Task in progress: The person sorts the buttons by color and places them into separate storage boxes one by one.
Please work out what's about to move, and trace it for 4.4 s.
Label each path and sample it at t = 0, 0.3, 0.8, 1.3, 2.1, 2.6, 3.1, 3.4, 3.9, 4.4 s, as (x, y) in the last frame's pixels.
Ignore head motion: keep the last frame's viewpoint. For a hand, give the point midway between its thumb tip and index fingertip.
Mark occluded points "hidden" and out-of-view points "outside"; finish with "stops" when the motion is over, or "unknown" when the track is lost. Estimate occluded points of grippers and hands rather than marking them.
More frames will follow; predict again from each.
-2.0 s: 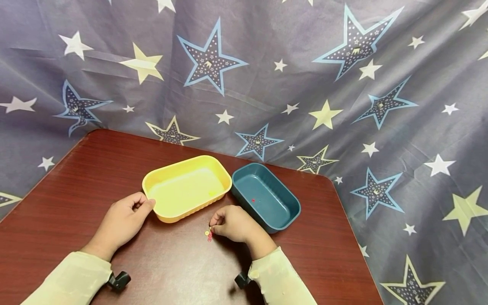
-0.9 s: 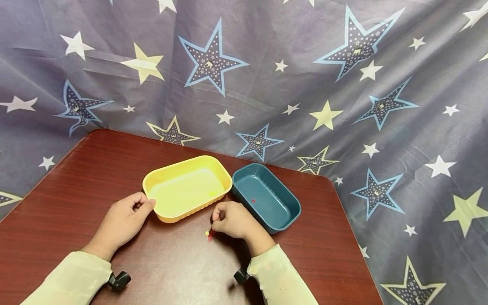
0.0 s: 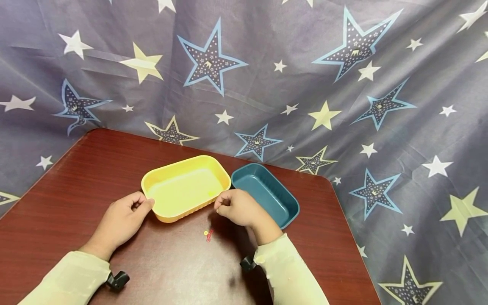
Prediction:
small yellow button: (216, 210) (219, 204) (218, 190) (216, 181) hidden hidden hidden hidden hidden hidden
right hand: (213, 208) (215, 201) (216, 188) (213, 180) (214, 185) (210, 213) (207, 225) (207, 230) stops

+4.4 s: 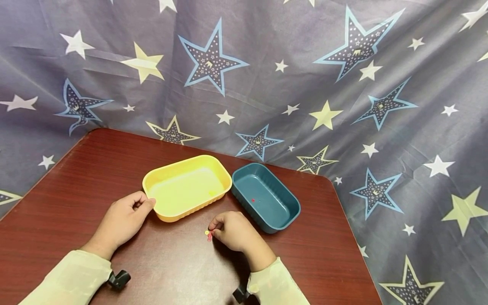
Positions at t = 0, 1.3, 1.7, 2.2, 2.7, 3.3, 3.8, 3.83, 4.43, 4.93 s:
small red button: (212, 232) (211, 232) (211, 231) (211, 230) (213, 226) (223, 215) (231, 206) (231, 205) (242, 198) (248, 196)
right hand: (207, 230) (209, 231) (209, 230) (209, 228) (212, 224) (221, 213) (228, 204) (228, 203) (239, 195) (245, 192)

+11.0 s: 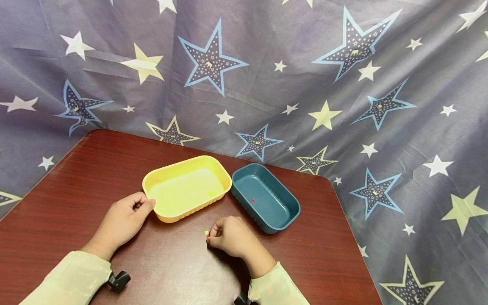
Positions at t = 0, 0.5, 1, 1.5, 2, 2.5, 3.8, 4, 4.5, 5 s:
small red button: (209, 238) (210, 238) (210, 237) (213, 234) (219, 226) (234, 210) (261, 188) (262, 190) (261, 191) (255, 204)
right hand: (207, 238) (209, 239) (209, 237) (211, 234) (217, 223) (230, 207) (256, 188) (257, 189) (256, 189) (251, 189)

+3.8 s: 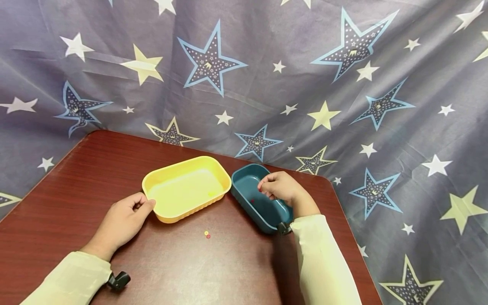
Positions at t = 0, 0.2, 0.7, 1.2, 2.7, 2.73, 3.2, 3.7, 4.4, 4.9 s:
small red button: (260, 188) (261, 190) (261, 192) (254, 204) stops
right hand: (255, 188) (256, 189) (256, 190) (250, 189) (202, 231) (202, 231) (202, 232) (202, 232) (206, 232) (206, 229)

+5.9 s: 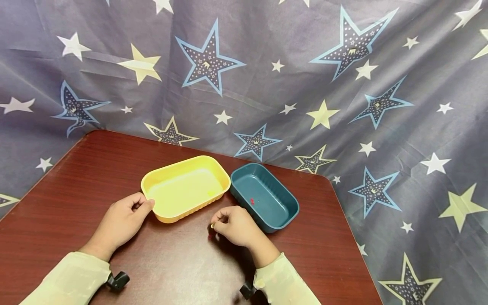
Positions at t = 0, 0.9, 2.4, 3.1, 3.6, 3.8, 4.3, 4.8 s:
small yellow button: (212, 226) hidden (218, 178) (214, 176) hidden hidden hidden hidden

